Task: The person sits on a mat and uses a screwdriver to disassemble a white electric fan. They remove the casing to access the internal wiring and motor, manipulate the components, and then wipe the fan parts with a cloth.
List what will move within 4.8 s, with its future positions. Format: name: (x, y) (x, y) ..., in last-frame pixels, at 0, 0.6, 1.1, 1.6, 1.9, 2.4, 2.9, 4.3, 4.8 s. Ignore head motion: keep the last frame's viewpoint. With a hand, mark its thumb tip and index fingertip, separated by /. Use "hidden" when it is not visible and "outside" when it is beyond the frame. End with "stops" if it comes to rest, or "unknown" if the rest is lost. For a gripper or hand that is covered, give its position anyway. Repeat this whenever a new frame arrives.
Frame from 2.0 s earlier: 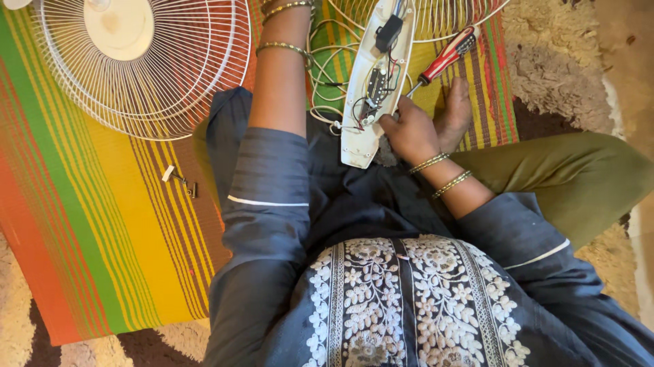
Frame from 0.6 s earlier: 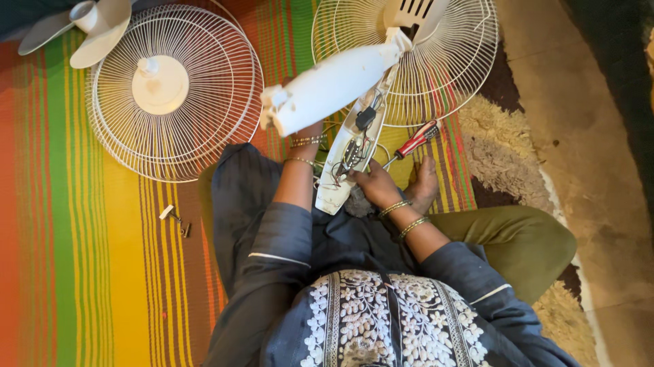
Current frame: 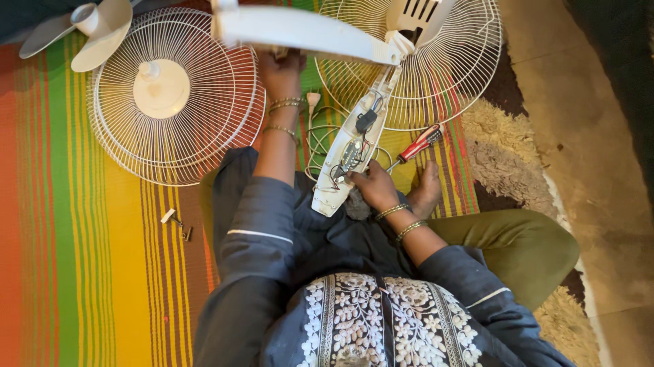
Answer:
white fan body with exposed wiring and motor: (358, 141) (356, 143) (353, 146) (338, 149) stops
long white plastic casing cover: (305, 31) (345, 5) outside outside outside (305, 3) (306, 23) hidden hidden
left hand: (294, 44)/(285, 41) outside outside outside outside outside outside (269, 17)/(280, 21) (271, 43)/(281, 48)
right hand: (350, 175)/(362, 169) (351, 175)/(361, 167) (351, 174)/(369, 153) (335, 72)/(370, 0) (289, 20)/outside (280, 27)/outside (267, 52)/outside unknown

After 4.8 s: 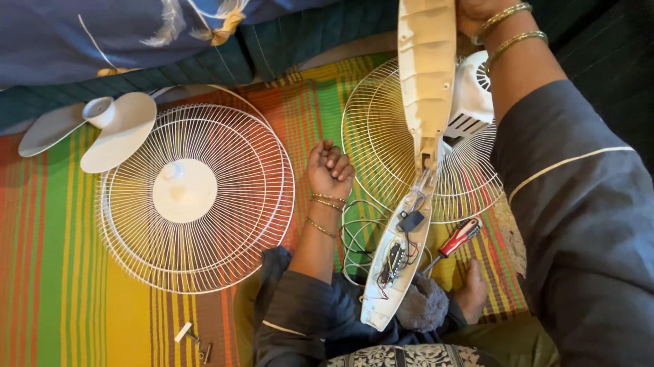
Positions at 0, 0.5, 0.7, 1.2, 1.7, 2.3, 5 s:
white fan body with exposed wiring and motor: (403, 242) (403, 242) (403, 242) (403, 242) (403, 242) (403, 242) (385, 203)
long white plastic casing cover: hidden (405, 86) (392, 89) (392, 89) (392, 89) (392, 89) hidden
left hand: (318, 140)/(328, 145) (331, 135)/(343, 134) (336, 141)/(345, 143) (167, 296)/(175, 293) (189, 288)/(206, 272) (285, 217)/(278, 204) (377, 202)/(379, 213)

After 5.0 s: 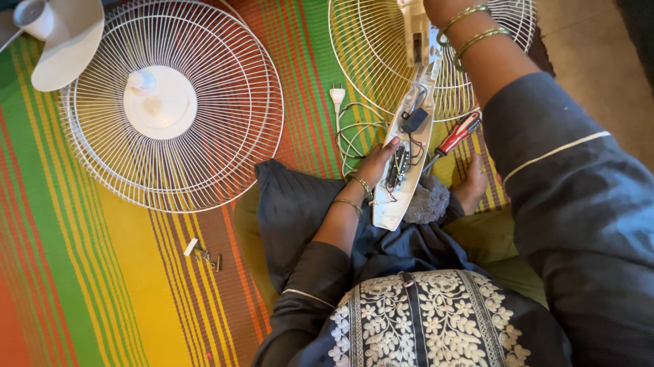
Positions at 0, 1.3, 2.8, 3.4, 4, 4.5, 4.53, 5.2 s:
white fan body with exposed wiring and motor: (407, 145) (406, 142) (425, 149) (425, 149) (425, 149) (425, 149) (425, 149) (408, 139)
long white plastic casing cover: hidden (420, 23) (292, 115) (257, 199) (284, 176) (287, 145) (288, 141) (315, 117)
grey cloth: (427, 201) (427, 201) hidden (434, 197) (464, 250) (425, 234) (410, 245) (410, 245)
left hand: (394, 140)/(396, 149) (393, 138)/(395, 146) (308, 180)/(332, 140) (226, 239)/(270, 193) (261, 211)/(293, 156) (303, 186)/(310, 133) (305, 180)/(311, 132) (339, 129)/(308, 118)

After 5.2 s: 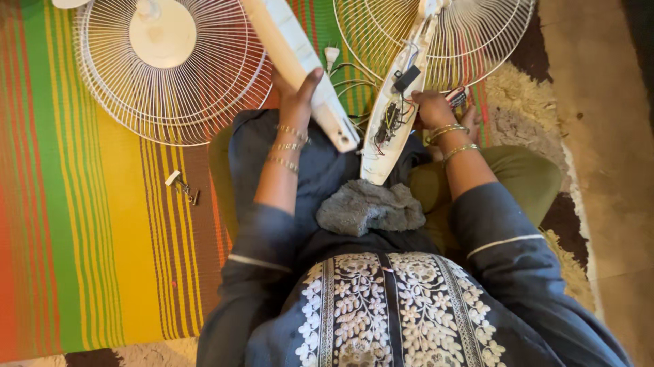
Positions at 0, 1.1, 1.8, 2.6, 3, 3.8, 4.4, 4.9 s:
white fan body with exposed wiring and motor: (396, 102) (400, 98) (399, 102) (406, 87) (393, 97) (365, 107) (402, 104) (406, 94)
long white plastic casing cover: (296, 56) (323, 71) (307, 55) stops
left hand: (319, 71)/(288, 56) (338, 81)/(304, 49) (388, 104)/(391, 121) (375, 93)/(392, 109) (365, 95)/(376, 105) (357, 102)/(361, 109) (381, 121)/(381, 115) (392, 130)/(385, 101)
right hand: (414, 95)/(420, 92) (408, 91)/(421, 70) (414, 88)/(425, 66) (453, 67)/(446, 67) (450, 81)/(428, 83) unknown

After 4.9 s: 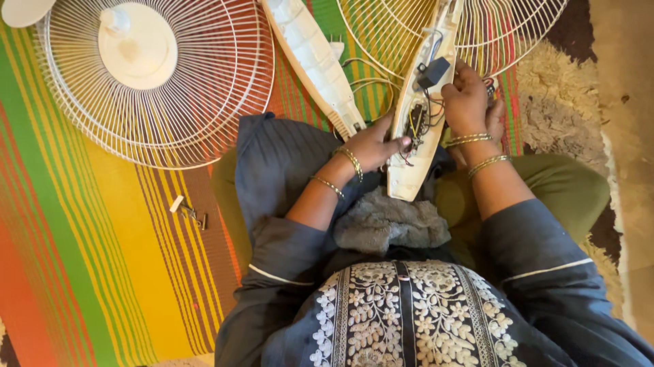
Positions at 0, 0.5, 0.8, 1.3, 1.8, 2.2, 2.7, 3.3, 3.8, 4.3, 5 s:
white fan body with exposed wiring and motor: (423, 100) (413, 94) (405, 100) (401, 102) (396, 99) stops
left hand: (410, 141)/(401, 106) (390, 161)/(375, 166) (380, 159)/(362, 164) (371, 137)/(363, 143) (387, 152)/(395, 132) (383, 150)/(383, 142) (387, 131)/(384, 123) (388, 127)/(384, 122) (388, 127)/(383, 118) (373, 167)/(364, 162) (366, 166)/(362, 157)
right hand: (445, 89)/(446, 61) (437, 86)/(452, 53) (433, 88)/(447, 60) (435, 89)/(449, 60) (419, 102)/(425, 100) (413, 101)/(419, 100) (412, 115)/(410, 112) (405, 125)/(408, 115) (406, 125)/(411, 119) (411, 129)/(411, 122) (430, 98)/(436, 99)

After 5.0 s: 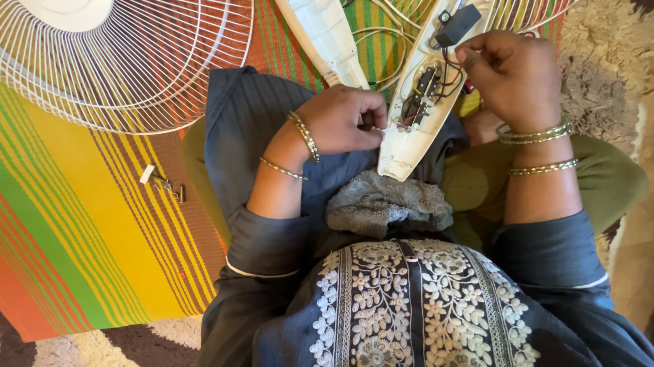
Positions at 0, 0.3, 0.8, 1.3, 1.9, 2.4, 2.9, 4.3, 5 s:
white fan body with exposed wiring and motor: (439, 61) (444, 59) (437, 56) (425, 44) (435, 43) (429, 48) (429, 48) (433, 52) (436, 50)
grey cloth: (388, 204) (388, 204) (388, 204) (388, 204) (388, 204) (388, 204) (364, 210) (469, 145) (478, 138)
left hand: (382, 142)/(377, 129) (382, 152)/(389, 139) (380, 131)/(388, 122) (397, 179)/(390, 161) (365, 138)/(356, 126) (320, 21)/(310, 5) (344, 16)/outside (384, 62)/(411, 62) (384, 55)/(403, 45)
right hand: (468, 55)/(475, 56) (499, 29)/(508, 38) (456, 33)/(453, 35) (449, 23)/(442, 27) (458, 19)/(449, 37) (508, 6)/(504, 17) (399, 198)/(405, 189) (413, 85)/(404, 68) (411, 79)/(423, 66)

